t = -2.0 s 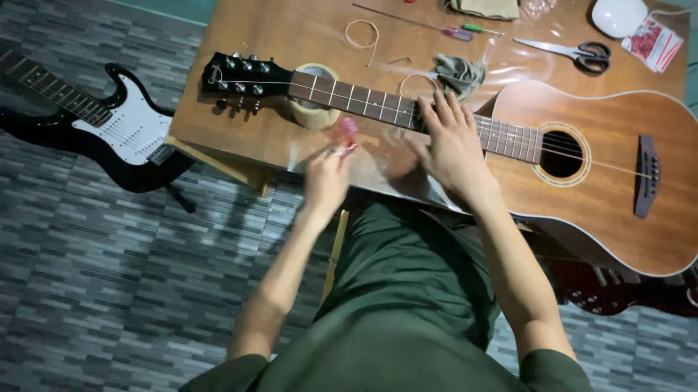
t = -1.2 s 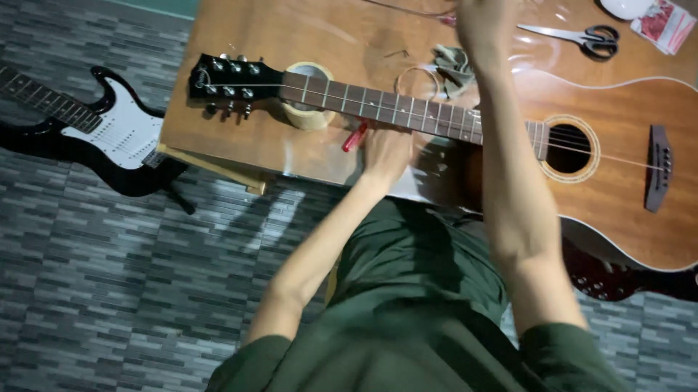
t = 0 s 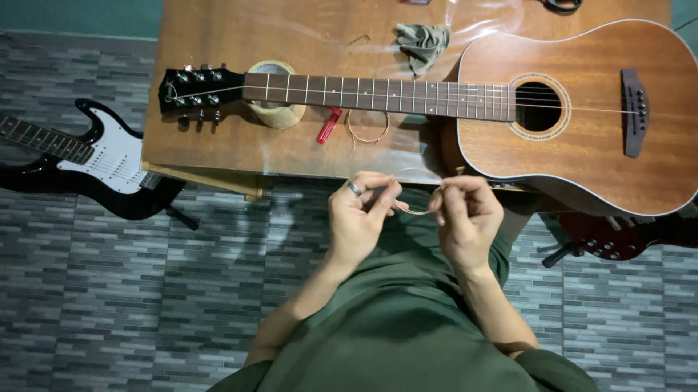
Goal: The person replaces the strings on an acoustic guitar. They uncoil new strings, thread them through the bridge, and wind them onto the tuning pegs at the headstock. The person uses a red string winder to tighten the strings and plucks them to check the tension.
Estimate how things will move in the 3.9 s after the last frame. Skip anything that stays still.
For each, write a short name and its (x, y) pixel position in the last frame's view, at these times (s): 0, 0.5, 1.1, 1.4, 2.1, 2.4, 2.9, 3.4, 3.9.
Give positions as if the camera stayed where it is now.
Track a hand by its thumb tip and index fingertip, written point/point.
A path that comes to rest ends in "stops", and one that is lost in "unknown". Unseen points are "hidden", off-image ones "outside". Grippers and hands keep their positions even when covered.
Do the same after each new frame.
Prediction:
bronze guitar string: (416, 194) (421, 195) (432, 207) (443, 197) (416, 222) (413, 228) (419, 229) (419, 210) (405, 176)
left hand: (398, 188)/(396, 182) (431, 226)/(423, 215) (430, 230)/(429, 219) (415, 203)/(409, 203) (423, 203)/(422, 180) (420, 205)/(417, 205) (406, 189)/(399, 203) (408, 172)/(403, 176) (374, 153)/(380, 167)
right hand: (449, 186)/(443, 179) (439, 185)/(435, 176) (437, 186)/(434, 176) (461, 188)/(465, 177) (419, 193)/(414, 183) (429, 214)/(412, 208) (425, 204)/(414, 204) (414, 218)/(401, 214) (479, 184)/(496, 157)

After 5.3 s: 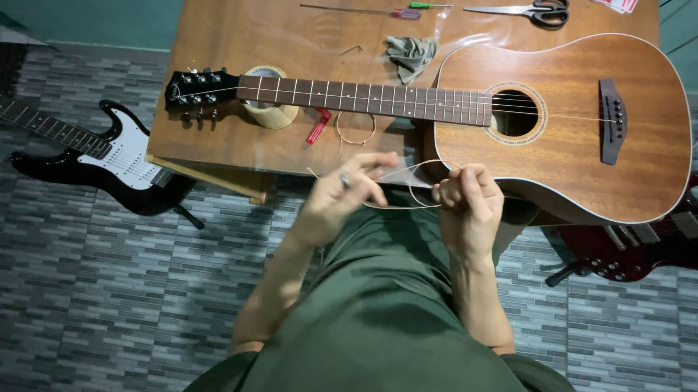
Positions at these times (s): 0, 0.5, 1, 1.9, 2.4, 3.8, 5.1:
bronze guitar string: (414, 184) (387, 189) (380, 195) (375, 203) (369, 212) (350, 178) (357, 213)
left hand: (368, 185)/(387, 205) (388, 174)/(354, 150) (367, 190)/(371, 183) (368, 204)/(370, 191) (363, 200)/(374, 185) (301, 165)/(323, 160) (330, 199)/(343, 198)
right hand: (470, 171)/(454, 170) (429, 186)/(423, 183) (416, 193)/(415, 186) (395, 189)/(393, 182) (380, 209)/(374, 212) (401, 221)/(389, 214) (447, 255)/(430, 231)

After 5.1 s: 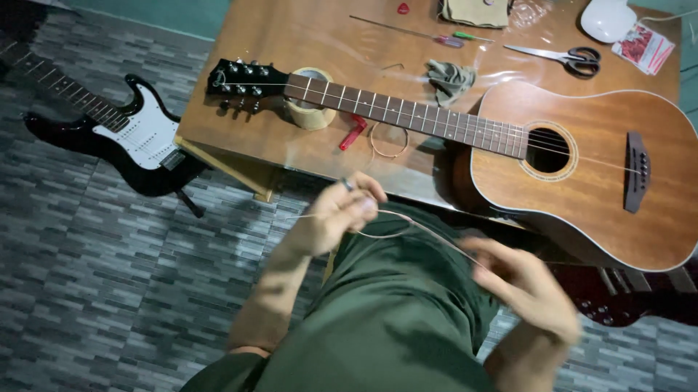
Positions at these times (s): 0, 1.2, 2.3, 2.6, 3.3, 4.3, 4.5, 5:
bronze guitar string: (390, 220) (398, 221) (419, 251) (435, 260) (412, 193) (407, 193) (405, 184) (417, 207)
left hand: (369, 203)/(381, 204) (372, 191)/(383, 167) (277, 179)/(282, 211) (154, 195)/(179, 217) (150, 181)/(167, 214) (122, 191)/(132, 200) (141, 183)/(157, 187) (205, 175)/(221, 180)
right hand: (474, 273)/(457, 248) (416, 233)/(417, 260) (612, 270)/(580, 281) outside/(687, 353) (674, 187)/(670, 184) (659, 177)/(652, 168) (650, 181)/(648, 175) (646, 185)/(648, 191)

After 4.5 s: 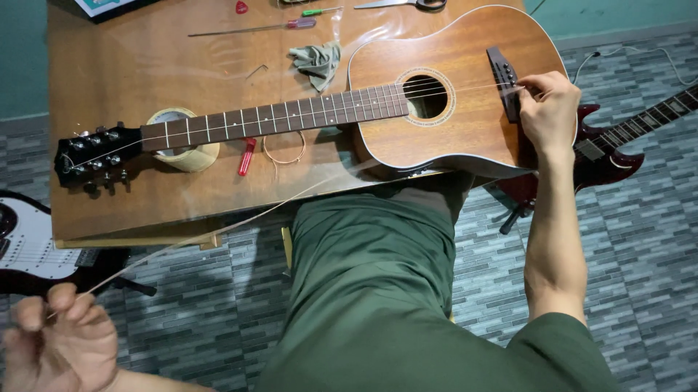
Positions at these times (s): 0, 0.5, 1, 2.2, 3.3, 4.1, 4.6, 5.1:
bronze guitar string: (305, 192) (329, 206) (345, 208) (288, 151) (311, 165) (332, 157) (332, 158) (326, 146)
left hand: (13, 327)/(35, 322) (81, 286)/(102, 283) (107, 271)/(126, 270) (100, 206)/(111, 200) (95, 189)/(117, 187) (102, 191)/(117, 191) (107, 194)/(122, 192) (70, 202)/(80, 195)
right hand: (520, 87)/(517, 83) (520, 92)/(525, 96) (505, 85)/(511, 59) unknown

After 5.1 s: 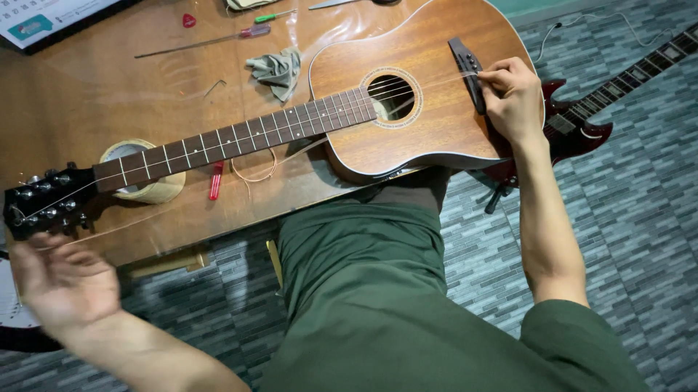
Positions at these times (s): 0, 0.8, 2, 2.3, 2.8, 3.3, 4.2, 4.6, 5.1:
bronze guitar string: (289, 159) (108, 207) (335, 188) (321, 182) (316, 181) (311, 184) (297, 174) (316, 168) (175, 145)
left hand: (18, 253)/(30, 244) outside (35, 214)/(30, 209) (49, 208)/(41, 204) (52, 207)/(43, 202) (48, 209)/(41, 201) (27, 202)/(20, 205) (17, 212)/(17, 210) (20, 209)/(24, 209)
right hand: (482, 83)/(478, 75) (435, 65)/(451, 83) (58, 180)/(60, 181) (56, 180)/(56, 183) (61, 180)/(62, 184) (63, 179)/(63, 188) (55, 186)/(55, 185) (59, 182)/(49, 183) (86, 165)/(77, 166)

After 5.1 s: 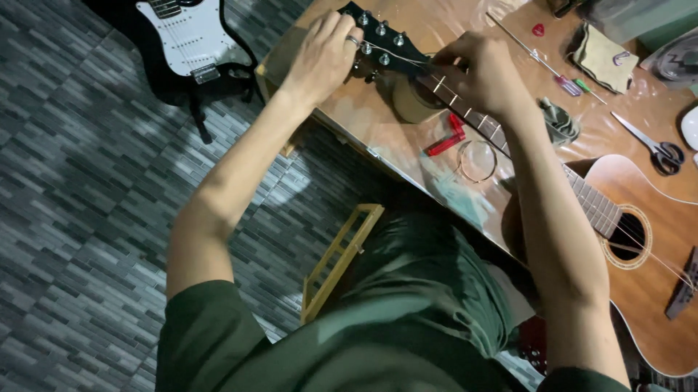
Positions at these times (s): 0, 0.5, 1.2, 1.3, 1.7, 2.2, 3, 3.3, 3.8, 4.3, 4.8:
red string winder: (447, 138) (447, 138) hidden hidden hidden (356, 103) (359, 71) (364, 79) (361, 70) (362, 83) (356, 71)
bronze guitar string: (496, 122) (523, 151) (571, 189) (545, 168) (535, 171) (550, 177) (545, 168) stops
left hand: (352, 39)/(353, 41) (320, 35)/(323, 37) (435, 164)/(432, 159) (447, 160)/(447, 153) (429, 166)/(417, 161) (340, 90)/(340, 101) (336, 73)/(335, 65) (352, 86)/(349, 80) (339, 74)/(336, 75) (353, 99)/(351, 100) (337, 67)/(335, 71)
right hand: (437, 70)/(430, 63) (444, 95)/(430, 75) (448, 125)/(432, 82) (429, 114)/(431, 79) (412, 109)/(424, 74) (452, 109)/(435, 81) stops

